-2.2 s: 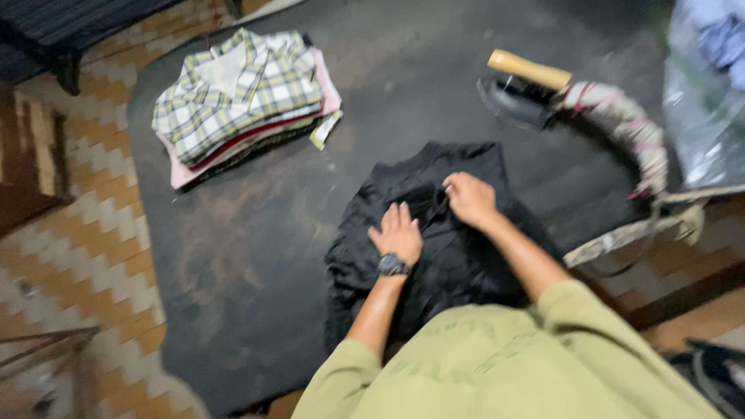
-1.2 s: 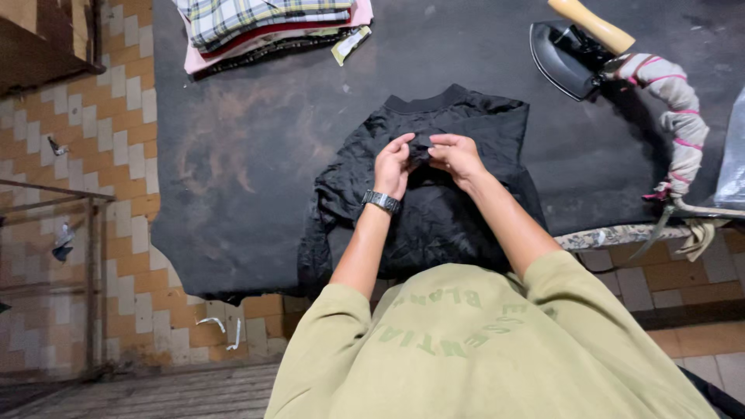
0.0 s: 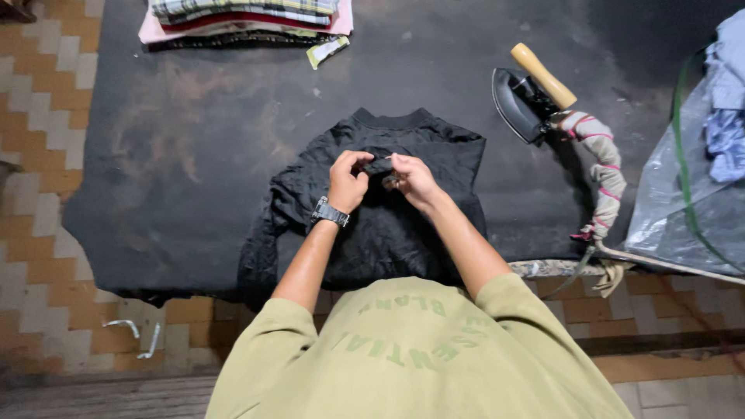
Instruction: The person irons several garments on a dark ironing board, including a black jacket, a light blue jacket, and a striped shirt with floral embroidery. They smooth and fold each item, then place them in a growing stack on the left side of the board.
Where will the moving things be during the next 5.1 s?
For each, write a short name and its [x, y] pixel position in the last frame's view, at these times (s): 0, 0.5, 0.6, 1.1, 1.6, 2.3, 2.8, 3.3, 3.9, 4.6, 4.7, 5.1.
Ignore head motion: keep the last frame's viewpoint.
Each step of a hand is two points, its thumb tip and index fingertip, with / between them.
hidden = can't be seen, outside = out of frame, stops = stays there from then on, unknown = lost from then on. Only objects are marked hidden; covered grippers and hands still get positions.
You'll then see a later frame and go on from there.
steam iron with wooden handle: [529, 98] [529, 98] [529, 98] [529, 98] [529, 98] [529, 98] [529, 98] [518, 100] [457, 133] [364, 152] [385, 142] [457, 131]
left hand: [365, 170]/[370, 156] [378, 178]/[374, 165] [374, 175]/[369, 165] [371, 175]/[375, 168] [363, 191]/[368, 171] [358, 200]/[359, 196] [370, 183]/[379, 159] [371, 182]/[368, 166] [315, 224]/[313, 219] [305, 225]/[304, 220] [290, 231]/[289, 226] [284, 241]/[282, 235]
right hand: [391, 154]/[379, 161] [391, 174]/[394, 169] [396, 176]/[401, 174] [405, 171]/[408, 168] [422, 173]/[429, 164] [403, 177]/[408, 166] [397, 177]/[410, 156] [523, 109]/[538, 77] [478, 129]/[478, 116] [388, 160]/[389, 145] [415, 152]/[413, 136] [469, 133]/[479, 122]

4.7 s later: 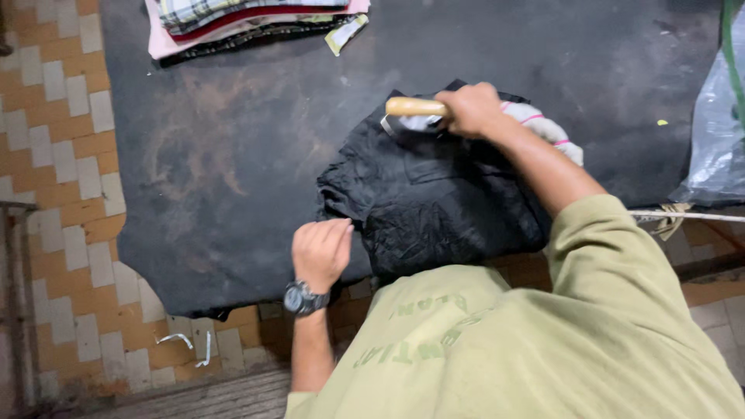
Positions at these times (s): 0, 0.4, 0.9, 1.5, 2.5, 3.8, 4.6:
steam iron with wooden handle: [421, 120] [492, 95] [442, 151] [536, 101] [585, 70] stops
left hand: [349, 229]/[347, 224] [343, 239]/[340, 234] [392, 204]/[389, 195] [315, 258]/[284, 252] [268, 153]/[263, 131] [346, 152]/[339, 144] [340, 147]/[334, 146]
right hand: [448, 125]/[444, 109] [501, 95]/[509, 82] [447, 144]/[445, 132] [544, 117]/[543, 84] [423, 175]/[423, 154] [532, 134]/[525, 127] [493, 128]/[497, 129]

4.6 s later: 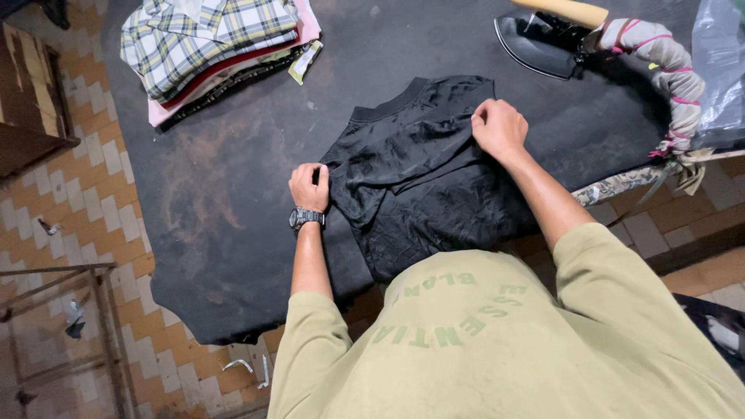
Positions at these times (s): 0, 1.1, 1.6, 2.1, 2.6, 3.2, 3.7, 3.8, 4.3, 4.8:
steam iron with wooden handle: [545, 37] [545, 37] [545, 37] [545, 37] [506, 71] [382, 157] [356, 211] [359, 225] [416, 167] [545, 86]
left hand: [328, 165]/[324, 166] [385, 208]/[365, 164] [406, 148]/[399, 141] [367, 162]/[355, 155] [377, 227]/[357, 223] [386, 221]/[362, 222] [302, 249]/[295, 245] [284, 248]/[277, 245] [370, 205]/[352, 185] [353, 208]/[345, 190]
right hand: [476, 113]/[481, 113] [508, 124]/[519, 119] [429, 179]/[428, 160] [519, 65]/[545, 34] [517, 71]/[534, 57] [392, 156]/[362, 130] [371, 208]/[333, 195] [373, 216]/[331, 207] [434, 165]/[394, 149] [560, 90]/[570, 65]

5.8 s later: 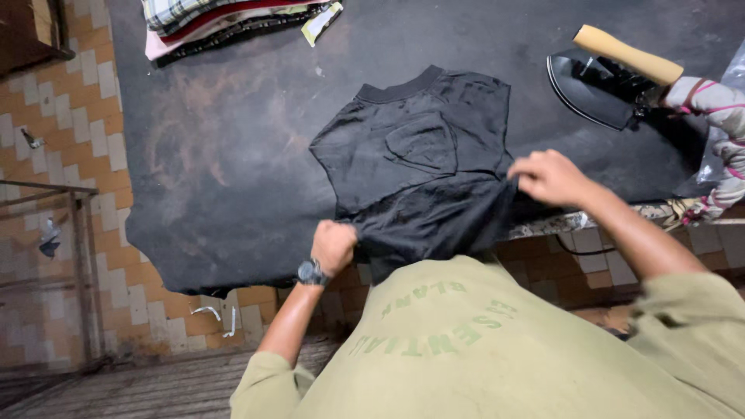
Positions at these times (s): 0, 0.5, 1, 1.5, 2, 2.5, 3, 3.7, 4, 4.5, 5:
black zip-up jacket: [417, 169] [416, 136] [414, 135] [413, 132] [417, 122] [414, 125] [412, 123] [413, 134] stops
steam iron with wooden handle: [603, 84] [603, 84] [603, 84] [603, 84] [603, 84] [603, 84] [609, 91] [345, 119] [342, 153] [388, 123] [431, 157]
left hand: [352, 239]/[353, 238] [337, 163]/[332, 172] [332, 134]/[324, 145] [341, 129]/[334, 129] [303, 141]/[299, 133] [328, 121]/[319, 114] [333, 204]/[336, 217] [338, 188]/[347, 192] [324, 190]/[321, 187] [292, 207]/[280, 206] [359, 173]/[343, 149]
right hand: [523, 183]/[516, 177] [512, 120]/[525, 127] [499, 87]/[512, 90] [495, 88]/[498, 80] [556, 74]/[562, 53] [496, 75]/[506, 65] [638, 91]/[660, 76] [362, 120]/[329, 93] [364, 152]/[327, 132] [405, 113]/[368, 83] [456, 144]/[419, 126]

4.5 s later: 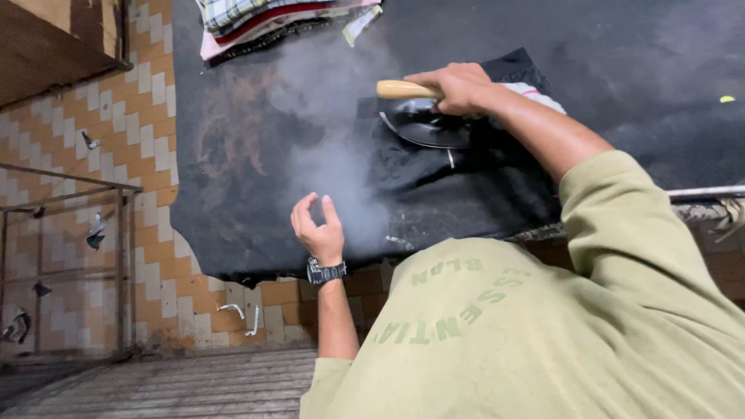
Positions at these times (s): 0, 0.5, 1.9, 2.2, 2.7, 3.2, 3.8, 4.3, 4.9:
black zip-up jacket: [454, 134] [454, 134] [448, 128] [443, 130] [465, 36] [453, 123] stops
steam iron with wooden handle: [423, 116] [464, 151] [660, 58] stops
left hand: [325, 198]/[313, 195] [389, 171]/[374, 148] [372, 194]/[359, 197] [377, 147]/[370, 152] [396, 143]/[401, 116] [396, 209]/[409, 175] [375, 124]/[366, 117] [400, 137]/[394, 122] [388, 138]/[372, 117]
right hand: [438, 111]/[403, 81] [488, 142]/[452, 123] [444, 178]/[447, 143] [398, 132]/[395, 126] [565, 7]/outside [565, 137]/[566, 137] [527, 83]/[538, 78] [540, 67]/[545, 67] [538, 74]/[543, 53]

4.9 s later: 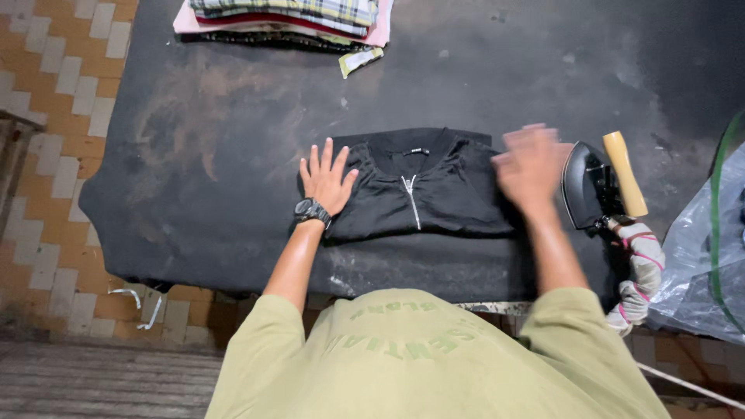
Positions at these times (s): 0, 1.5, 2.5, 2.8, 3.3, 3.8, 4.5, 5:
black zip-up jacket: [414, 186] [414, 186] [414, 186] [414, 186] [414, 186] [414, 186] [417, 184] [408, 171]
steam iron with wooden handle: [597, 184] [434, 141] [358, 221] [395, 193] [454, 204] [566, 185] [601, 188] [601, 188]
left hand: [355, 173]/[344, 147] [334, 149]/[328, 152] [257, 166]/[260, 156] [221, 154]/[240, 143] [361, 210]/[348, 178] [326, 190]/[303, 176] [337, 190]/[311, 194] [337, 156]/[346, 156]
right hand: [502, 159]/[510, 143] [447, 137]/[458, 124] [374, 216]/[352, 188] [406, 186]/[379, 142] [460, 209]/[445, 166] [572, 177]/[588, 165] [475, 193]/[497, 196] [503, 153]/[504, 157]

